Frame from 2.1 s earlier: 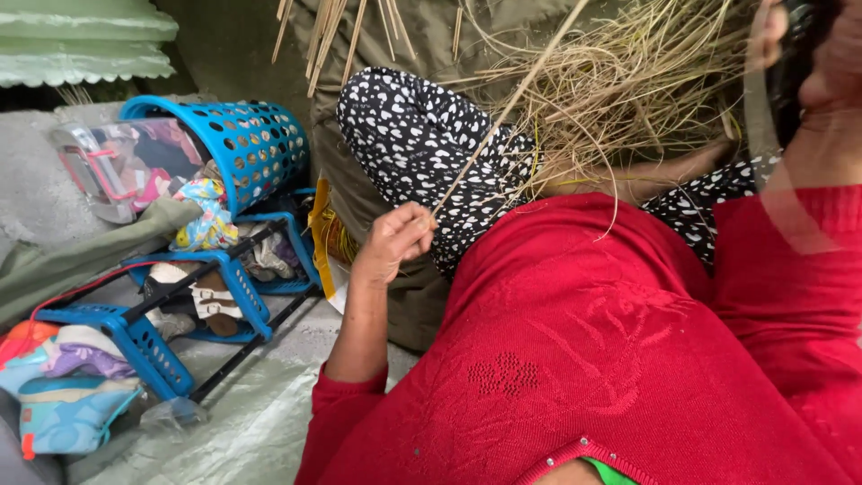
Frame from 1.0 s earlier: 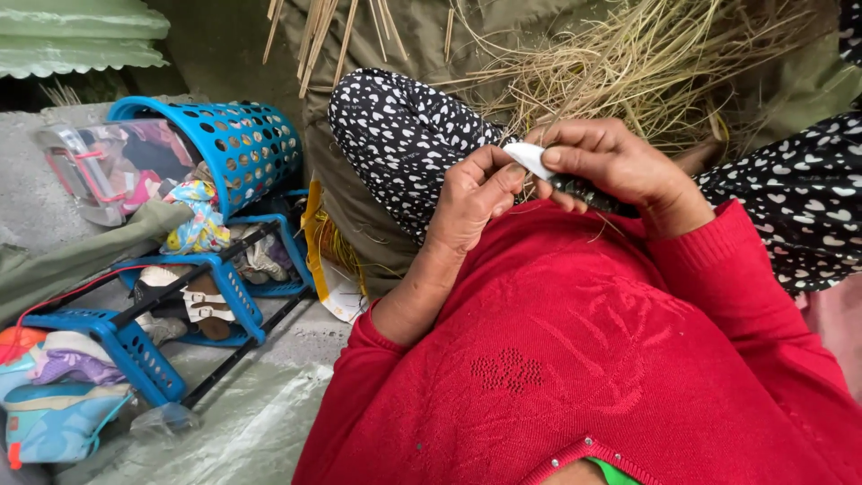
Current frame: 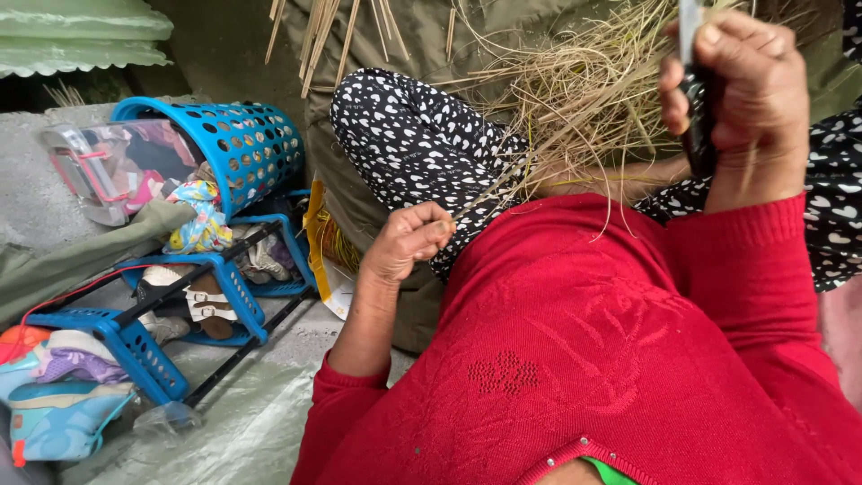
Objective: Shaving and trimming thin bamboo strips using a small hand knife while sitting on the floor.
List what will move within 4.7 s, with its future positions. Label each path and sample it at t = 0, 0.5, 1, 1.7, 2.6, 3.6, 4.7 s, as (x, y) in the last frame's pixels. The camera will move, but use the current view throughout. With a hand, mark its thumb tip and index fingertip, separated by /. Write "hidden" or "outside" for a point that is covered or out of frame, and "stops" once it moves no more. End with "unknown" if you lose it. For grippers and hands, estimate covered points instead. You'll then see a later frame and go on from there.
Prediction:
small knife with black handle: (694, 84) (554, 193) (587, 154) (564, 182) (600, 147) (630, 136) (601, 146)
long thin bamboo strip: (572, 121) (551, 85) (589, 105) (577, 82) (608, 94) (613, 106) (604, 101)
left hand: (445, 228)/(450, 225) (497, 170)/(503, 166) (501, 186)/(506, 189) (518, 165)/(520, 166) (512, 190)/(520, 177) (494, 211)/(503, 205) (498, 207)/(507, 205)
right hand: (699, 28)/(679, 24) (539, 159)/(506, 136) (583, 121)/(565, 123) (550, 156)/(524, 145) (587, 122)/(572, 129) (626, 107)/(606, 105) (591, 125)/(580, 130)

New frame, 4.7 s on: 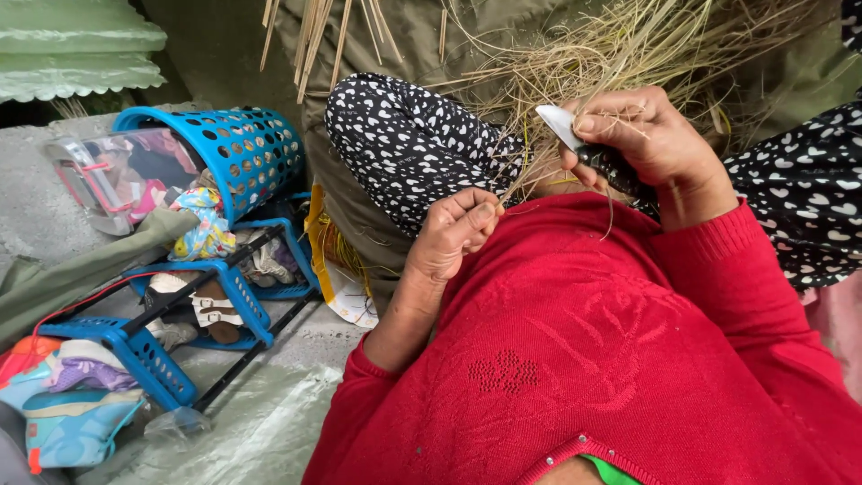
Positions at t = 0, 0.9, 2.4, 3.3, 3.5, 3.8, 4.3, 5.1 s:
small knife with black handle: (590, 151) (593, 151) (648, 86) (549, 166) (563, 154) (616, 108) (596, 127) (627, 104)
long thin bamboo strip: (593, 105) (531, 89) (551, 102) (554, 60) (575, 69) (568, 91) (524, 88) (569, 103)
left hand: (491, 214)/(500, 211) (477, 187)/(486, 187) (441, 209)/(439, 207) (498, 157)/(505, 154) (511, 160)/(516, 160) (484, 201)/(489, 200) (470, 196)/(474, 195) (478, 215)/(481, 218)
right hand: (579, 130)/(569, 136) (593, 114)/(565, 91) (637, 40)/(626, 40) (535, 142)/(514, 127) (547, 125)/(536, 132) (597, 73)/(587, 80) (582, 87)/(557, 53) (607, 68)/(600, 76)

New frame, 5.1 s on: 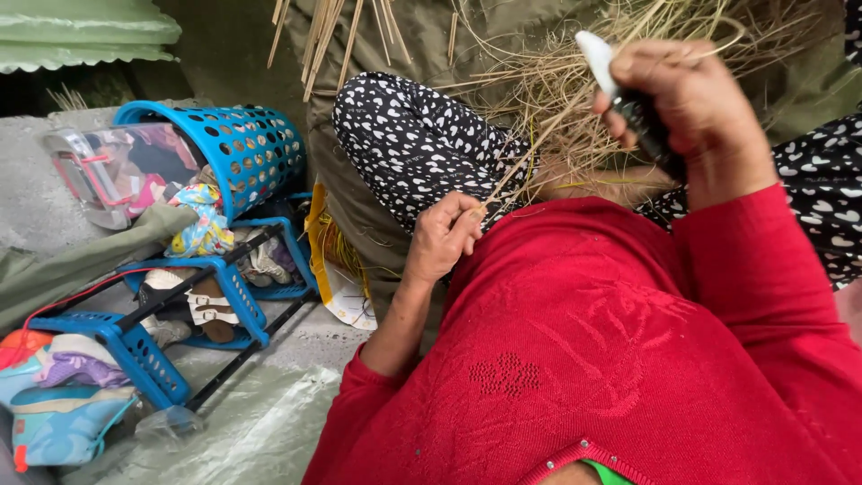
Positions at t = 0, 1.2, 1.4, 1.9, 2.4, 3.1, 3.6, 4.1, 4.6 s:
small knife with black handle: (630, 105) (656, 83) (740, 57) (549, 176) (589, 144) (584, 145) (633, 100) (593, 148) (600, 135)
long thin bamboo strip: (572, 104) (570, 105) (514, 107) (554, 78) (579, 104) (562, 108) (573, 111) (527, 87) (582, 96)
left hand: (478, 215)/(482, 217) (472, 220)/(477, 221) (438, 229)/(445, 229) (498, 182)/(508, 157) (486, 206)/(499, 181) (481, 220)/(495, 194) (462, 239)/(479, 218) (474, 187)/(482, 172) (494, 199)/(504, 191)
right hand: (611, 69)/(605, 76) (643, 39)/(631, 36) outside (532, 150)/(513, 148) (571, 116)/(561, 132) (565, 121)/(550, 124) (618, 67)/(609, 73) (586, 115)/(563, 87) (584, 104)/(566, 104)

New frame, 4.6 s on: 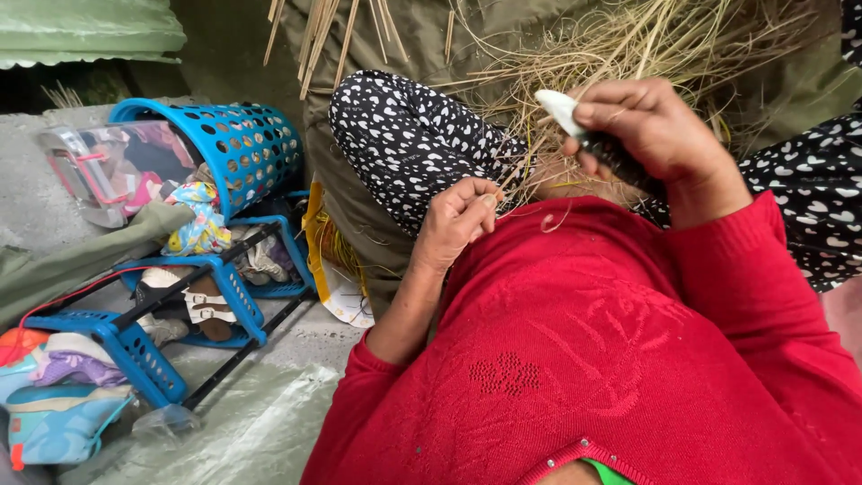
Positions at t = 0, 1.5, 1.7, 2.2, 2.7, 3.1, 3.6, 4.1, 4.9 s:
small knife with black handle: (597, 141) (635, 120) (683, 88) (586, 158) (675, 76) (662, 83) (568, 152) (642, 99) (742, 66)
long thin bamboo strip: (579, 102) (576, 107) (547, 109) (286, 116) (548, 77) (564, 83) (591, 67) (569, 101) (452, 110)
left hand: (492, 204)/(501, 196) (463, 203)/(463, 194) (419, 202)/(422, 200) (328, 95)/(320, 92) (435, 137)/(441, 128) (469, 187)/(473, 180) (519, 150)/(521, 147) (455, 214)/(458, 208) (384, 225)/(385, 222)
right hand: (581, 110)/(563, 111) (622, 73)/(605, 67) (700, 18)/(687, 21) (576, 122)/(559, 107) (687, 11)/(684, 22) (657, 23)/(651, 22) (551, 116)/(545, 131) (624, 56)/(621, 62) (690, 17)/(671, 6)

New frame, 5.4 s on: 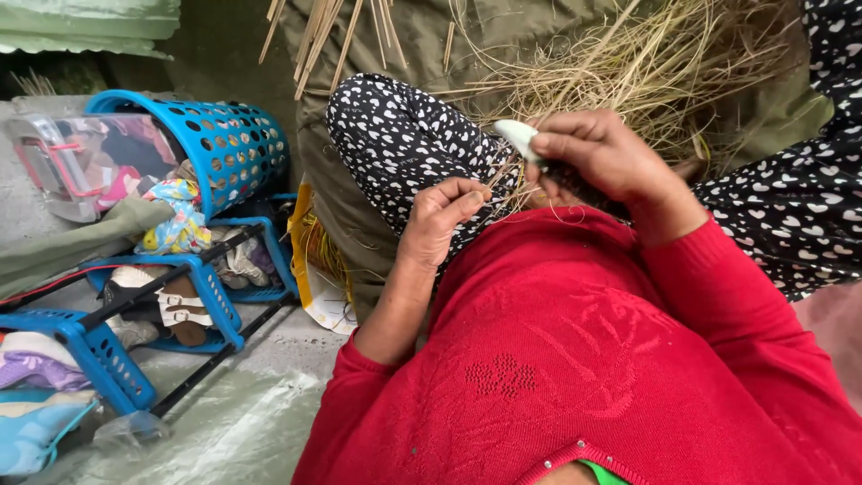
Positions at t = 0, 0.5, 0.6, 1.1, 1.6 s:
small knife with black handle: (555, 168) (658, 93) (702, 75) (551, 180) (569, 155)
long thin bamboo strip: (566, 94) (556, 124) (551, 123) (541, 87) (573, 97)
left hand: (484, 196)/(488, 191) (424, 241)/(431, 233) (409, 243)/(416, 234) (452, 187)/(455, 183) (464, 188)/(466, 183)
right hand: (539, 136)/(532, 154) (643, 56)/(632, 57) (697, 19)/(683, 14) (544, 144)/(522, 122) (554, 118)/(542, 123)

